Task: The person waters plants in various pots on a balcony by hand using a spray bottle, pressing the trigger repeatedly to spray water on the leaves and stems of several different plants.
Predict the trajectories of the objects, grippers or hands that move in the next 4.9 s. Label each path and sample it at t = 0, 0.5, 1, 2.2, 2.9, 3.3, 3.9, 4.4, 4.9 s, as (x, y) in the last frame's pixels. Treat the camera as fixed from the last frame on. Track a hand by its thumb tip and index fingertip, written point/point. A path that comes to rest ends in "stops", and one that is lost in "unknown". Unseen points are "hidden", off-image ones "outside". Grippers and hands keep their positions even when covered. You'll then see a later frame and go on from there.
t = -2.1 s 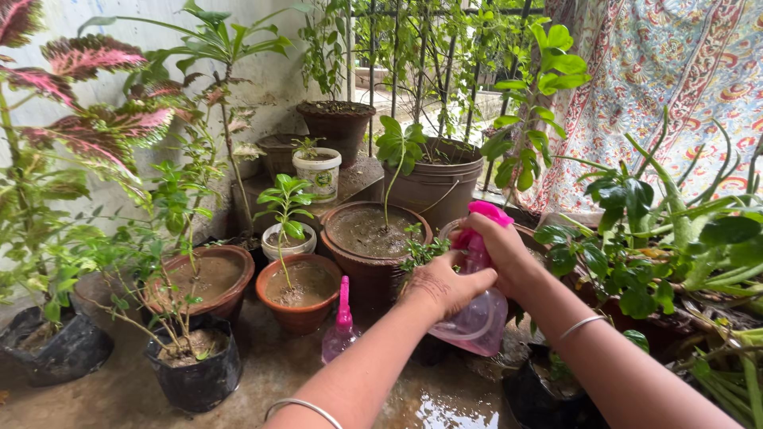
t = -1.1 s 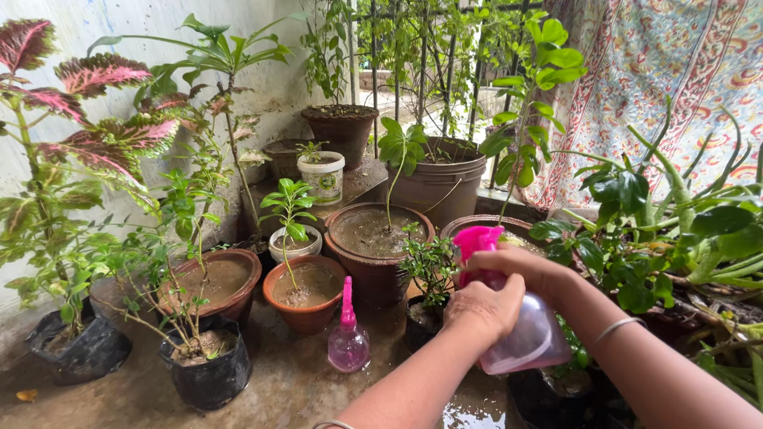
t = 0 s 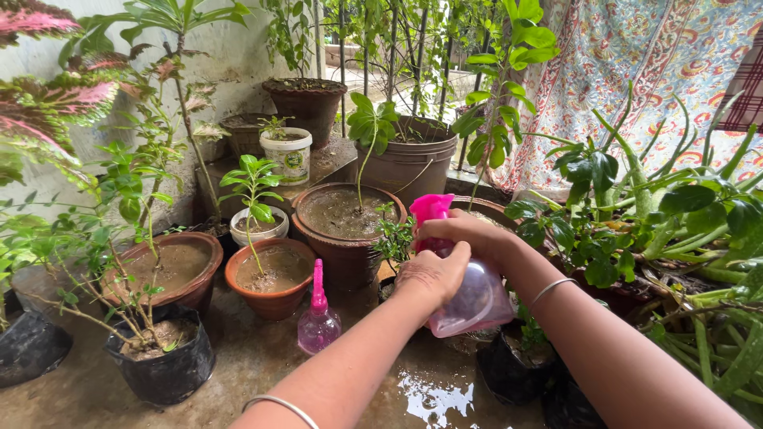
pink spray bottle: (463, 280) (393, 275) (382, 268) (455, 251) (502, 234) (499, 223) (476, 264) (471, 343) (463, 351)
left hand: (464, 244)/(433, 269) (405, 242)/(398, 272) (397, 234)/(396, 258) (468, 218)/(465, 235) (490, 209)/(477, 228) (490, 200)/(471, 215) (474, 241)/(464, 251) (443, 277)/(450, 285) (470, 286)/(469, 298)
right hand: (425, 234)/(422, 237) (374, 224)/(382, 232) (367, 215)/(373, 224) (442, 201)/(437, 210) (479, 182)/(484, 189) (472, 165)/(484, 161) (468, 182)/(490, 181) (448, 298)/(463, 276) (455, 317)/(460, 299)

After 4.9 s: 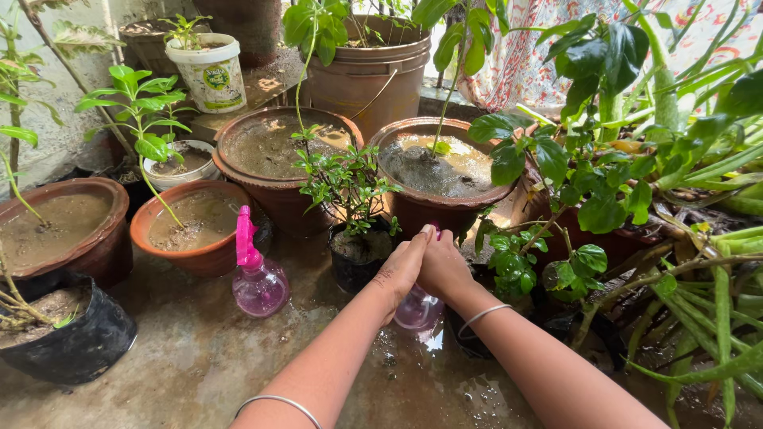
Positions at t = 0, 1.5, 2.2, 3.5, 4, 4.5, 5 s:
pink spray bottle: (420, 304) (405, 253) stops
pink spray bottle: (258, 275) (258, 275) (251, 282) (84, 150) (121, 227) (90, 240) (89, 240)
left hand: (426, 230)/(430, 242) (190, 191)/(204, 213) (210, 214)/(227, 238) (195, 181)/(161, 129) (204, 228)/(222, 202) (169, 238)/(183, 188) (164, 240)/(165, 189)
right hand: (415, 263)/(422, 242) (233, 175)/(240, 151) (256, 254)/(280, 248) (76, 107)/(104, 47) (108, 156)/(111, 144) (97, 172)/(102, 160) (95, 172)/(105, 167)

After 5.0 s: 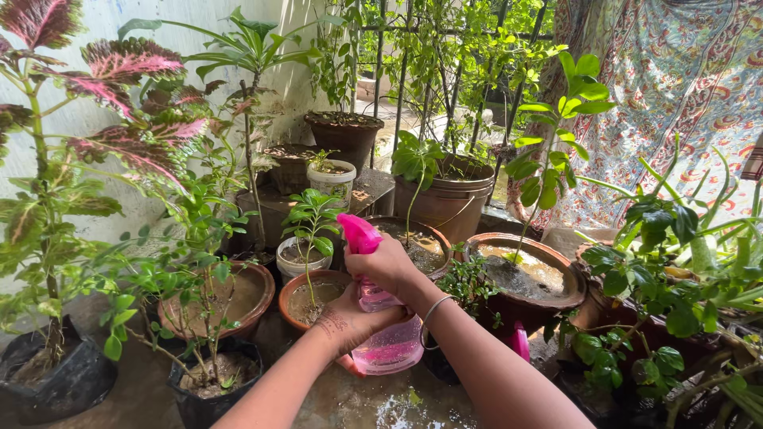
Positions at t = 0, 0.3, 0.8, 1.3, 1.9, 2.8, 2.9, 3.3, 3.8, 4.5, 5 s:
pink spray bottle: (380, 310) (369, 310) (375, 296) (308, 210) (288, 196) (288, 193) (283, 195) (269, 187) (231, 183) (33, 202) outside
left hand: (410, 314)/(372, 277) (400, 317)/(374, 284) (405, 303)/(398, 274) (316, 175)/(339, 182) (255, 148)/(285, 171) (228, 158)/(264, 173) (219, 157)/(257, 172) (193, 133)/(223, 143) (162, 128)/(218, 142) outside/(93, 148) outside/(57, 181)
right hand: (348, 264)/(347, 260) (343, 265)/(340, 250) (360, 245)/(360, 239) (297, 139)/(299, 122) (257, 132)/(251, 145) (236, 128)/(235, 136) (225, 130)/(218, 134) (204, 109)/(202, 118) (168, 97)/(176, 107) outside/(11, 95) outside

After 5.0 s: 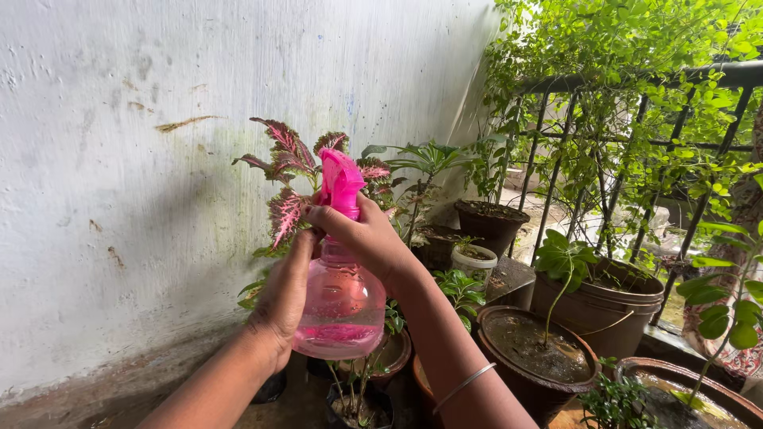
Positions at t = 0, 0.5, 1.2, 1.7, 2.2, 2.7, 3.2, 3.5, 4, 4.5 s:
pink spray bottle: (340, 276) (390, 286) (438, 299) (440, 310) (453, 330) (452, 346) (413, 348) (395, 336) (335, 317) (284, 272)
left hand: (304, 228)/(342, 249) (361, 241)/(385, 255) (408, 254)/(426, 274) (415, 268)/(427, 286) (426, 290)/(442, 312) (424, 305)/(437, 323) (381, 304)/(405, 329) (365, 298)/(379, 308) (309, 273)/(330, 283) (265, 218)/(304, 244)
right hand: (315, 214)/(312, 213) (375, 225)/(365, 220) (421, 238)/(406, 228) (420, 255)/(403, 247) (433, 278)/(415, 269) (433, 292)/(416, 286) (393, 293)/(386, 293) (378, 282)/(374, 279) (315, 262)/(333, 246) (275, 210)/(302, 200)

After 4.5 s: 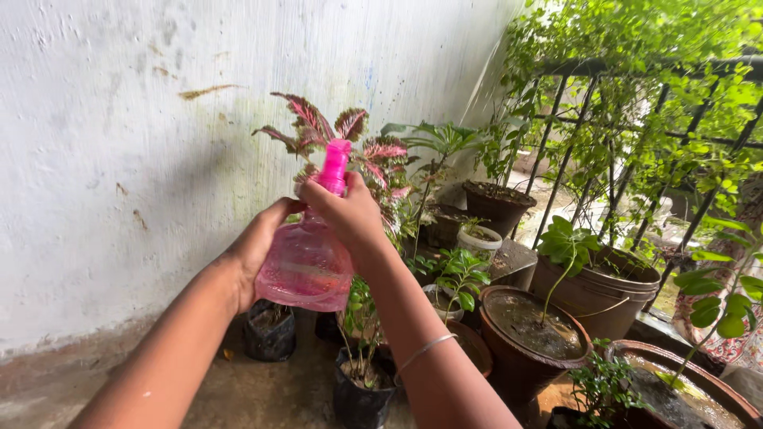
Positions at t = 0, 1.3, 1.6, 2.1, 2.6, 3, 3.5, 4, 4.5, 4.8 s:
pink spray bottle: (310, 245) (255, 291) (243, 297) (252, 312) (234, 330) (238, 336) (239, 342) (289, 346) (328, 341) (342, 336)
left hand: (296, 195)/(329, 221) (249, 243)/(274, 268) (244, 247)/(271, 280) (249, 266)/(272, 298) (229, 283)/(247, 313) (227, 294)/(248, 312) (223, 300)/(243, 326) (271, 309)/(288, 329) (302, 300)/(317, 335) (320, 297)/(324, 326)
right hand: (305, 188)/(326, 180) (251, 236)/(286, 228) (240, 247)/(276, 234) (252, 265)/(288, 251) (232, 284)/(269, 271) (233, 293)/(262, 283) (231, 299)/(259, 287) (279, 303)/(288, 294) (309, 298)/(313, 295) (324, 291)/(322, 285)

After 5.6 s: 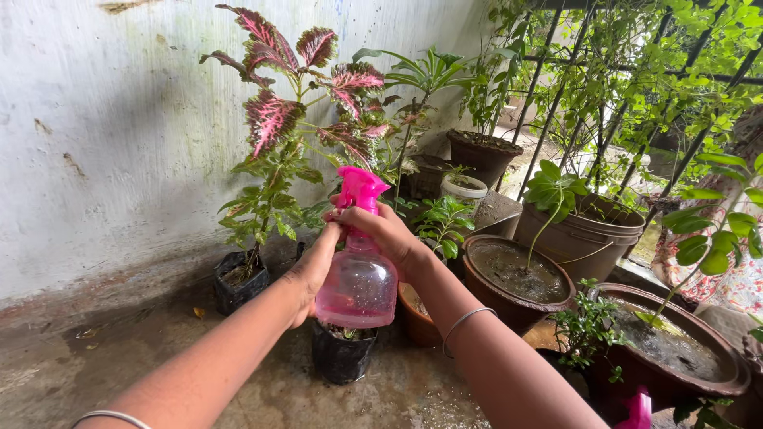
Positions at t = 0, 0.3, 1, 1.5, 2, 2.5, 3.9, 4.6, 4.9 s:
pink spray bottle: (358, 265) (381, 262) (409, 279) (421, 290) (397, 297) (367, 296) (304, 285) (293, 307) (280, 309)
left hand: (336, 220)/(343, 246) (354, 221)/(378, 247) (380, 239)/(398, 277) (388, 248)/(401, 277) (366, 255)/(378, 281) (339, 252)/(350, 279) (270, 243)/(276, 283) (256, 262)/(263, 304) (245, 266)/(252, 307)
right hand: (344, 211)/(334, 201) (362, 212)/(356, 213) (389, 233)/(372, 228) (399, 247)/(381, 246) (376, 247)/(363, 248) (345, 244)/(340, 248) (271, 236)/(280, 237) (262, 259)/(272, 258) (251, 262)/(261, 264)

